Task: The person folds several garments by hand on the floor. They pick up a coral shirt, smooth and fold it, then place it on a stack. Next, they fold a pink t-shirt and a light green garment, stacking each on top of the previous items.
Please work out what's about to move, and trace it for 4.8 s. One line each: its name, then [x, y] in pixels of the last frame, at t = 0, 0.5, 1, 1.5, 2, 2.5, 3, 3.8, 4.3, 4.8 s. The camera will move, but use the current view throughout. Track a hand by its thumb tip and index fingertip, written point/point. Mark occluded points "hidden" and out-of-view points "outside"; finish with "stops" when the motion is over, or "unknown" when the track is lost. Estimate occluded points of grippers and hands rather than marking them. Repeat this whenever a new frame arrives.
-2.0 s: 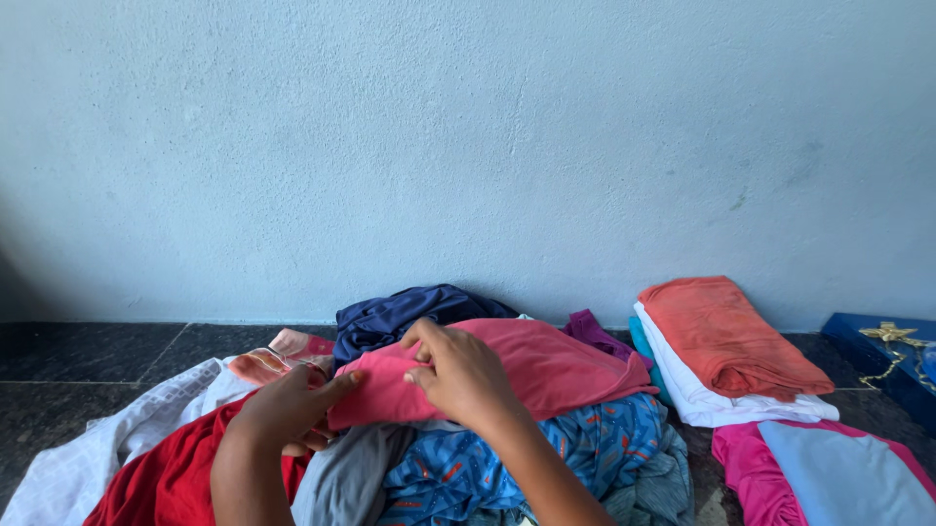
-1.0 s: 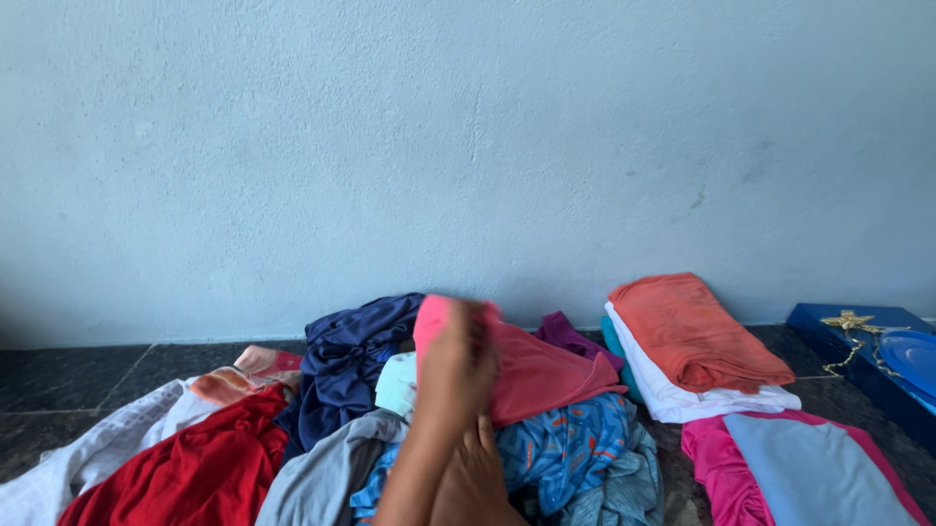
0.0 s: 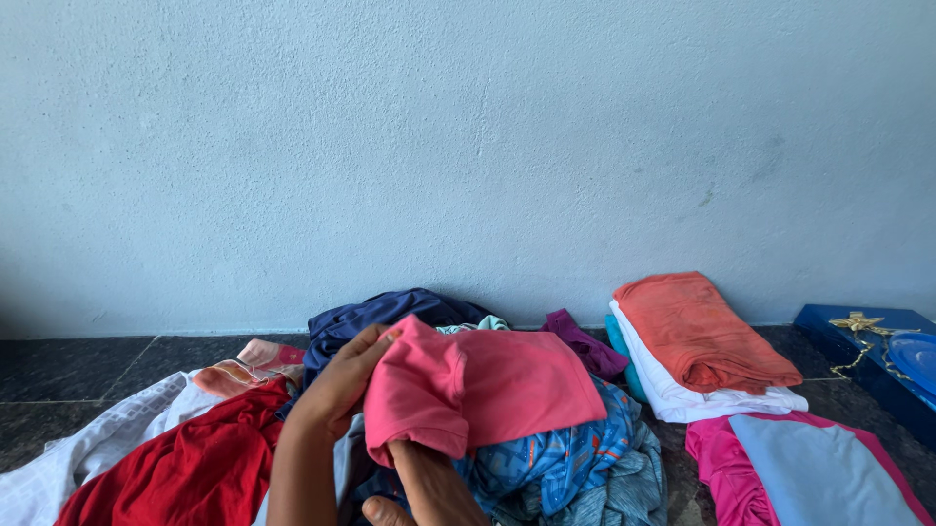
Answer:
pink t-shirt: [475, 386] [463, 393] [451, 413] [447, 408] [418, 399] [459, 404] [466, 386] [483, 385] [498, 358] [570, 326]
left hand: [390, 333]/[405, 335] [377, 350]/[354, 346] [373, 384]/[357, 381] [389, 403]/[383, 354] [377, 385]/[358, 307] [507, 403]/[501, 310] [440, 361]/[418, 345] [461, 359]/[465, 311] [451, 335]/[434, 270] [510, 345]/[467, 277]
right hand: [369, 498]/[402, 415] [402, 515]/[433, 482] [445, 405]/[470, 341] [479, 397]/[476, 354] [430, 433]/[423, 384] [524, 338]/[463, 350] [546, 334]/[479, 343] [550, 335]/[489, 336] [537, 351]/[480, 343] [561, 342]/[560, 273]

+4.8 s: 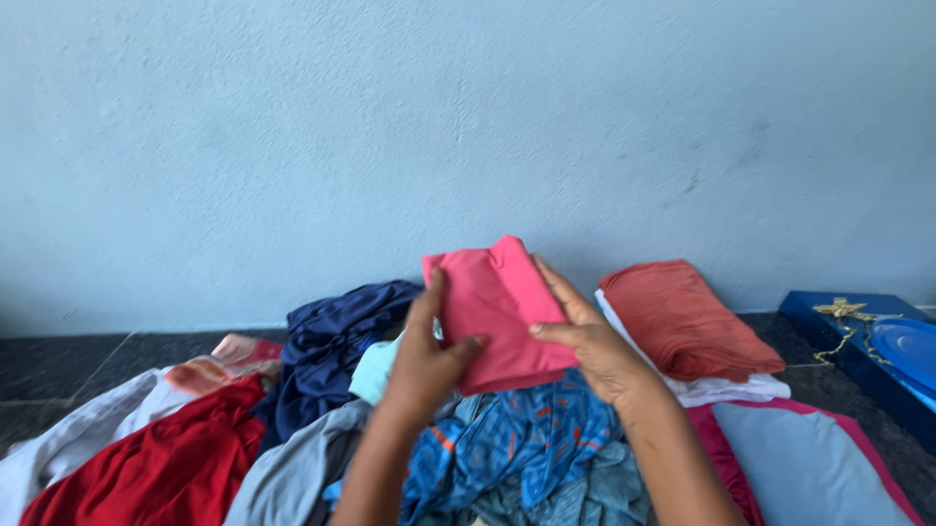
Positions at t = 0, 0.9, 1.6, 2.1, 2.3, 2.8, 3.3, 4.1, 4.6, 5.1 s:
pink t-shirt: [497, 317] [562, 295] [576, 358] stops
light green garment: [376, 371] [376, 371] [469, 342] [440, 354] [419, 351] [416, 347] [459, 417] [449, 412] [437, 446] [415, 401]
left hand: [482, 337]/[438, 270] [546, 336]/[525, 309] [477, 371]/[466, 336] [435, 330]/[436, 321] [383, 321]/[388, 306] [310, 330]/[297, 332] [302, 414]/[320, 422] [422, 352]/[413, 304] [417, 369]/[412, 347] [380, 339]/[373, 320]
right hand: [534, 334]/[532, 264] [583, 320]/[576, 299] [516, 357]/[513, 341] [446, 353]/[455, 323] [471, 355]/[475, 333] [512, 294]/[523, 274] [607, 325]/[597, 324] [453, 355]/[427, 318] [449, 397]/[459, 373] [460, 410]/[454, 386]

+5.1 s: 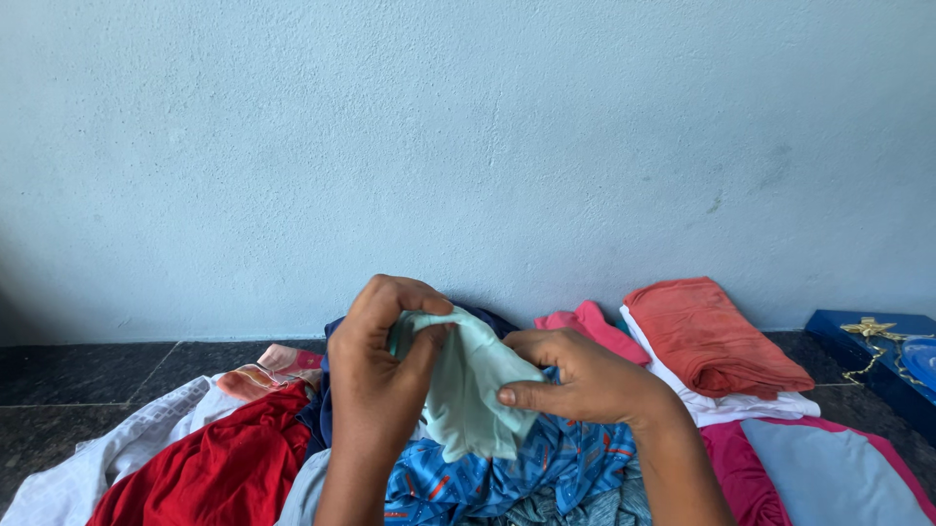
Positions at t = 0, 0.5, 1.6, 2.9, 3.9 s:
light green garment: [471, 386] [528, 335] [512, 371] [393, 345] [460, 386]
left hand: [439, 331]/[435, 313] [468, 343]/[459, 308] [470, 342]/[467, 320] [358, 300]/[353, 289] [361, 302]/[362, 300]
right hand: [504, 401]/[497, 380] [623, 304]/[604, 279] [536, 309]/[520, 301] [457, 358]/[449, 351] [513, 324]/[511, 282]

